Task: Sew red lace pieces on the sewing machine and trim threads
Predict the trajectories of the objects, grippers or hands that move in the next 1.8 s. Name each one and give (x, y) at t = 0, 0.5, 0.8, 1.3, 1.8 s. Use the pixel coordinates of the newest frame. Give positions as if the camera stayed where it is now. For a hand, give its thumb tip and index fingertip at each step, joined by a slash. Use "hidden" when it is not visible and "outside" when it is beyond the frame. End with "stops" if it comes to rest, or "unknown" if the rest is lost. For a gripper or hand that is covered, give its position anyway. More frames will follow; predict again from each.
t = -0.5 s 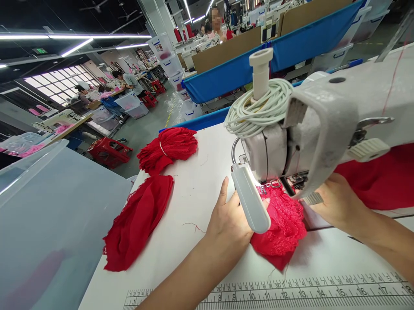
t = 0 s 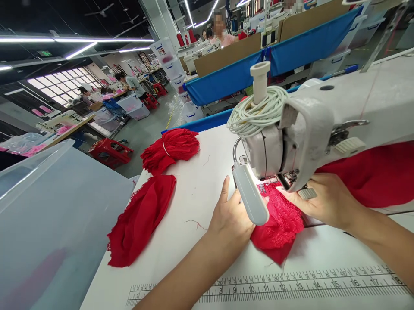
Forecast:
red lace fabric piece: (278, 224) (285, 236) outside outside outside
left hand: (257, 207)/(264, 206) (261, 221)/(268, 242) (293, 302)/outside outside/(268, 286) (238, 287)/(256, 272)
right hand: (285, 188)/(296, 195) (286, 197)/(306, 212) (307, 248)/(316, 262) (273, 281)/(257, 237) (279, 268)/(274, 274)

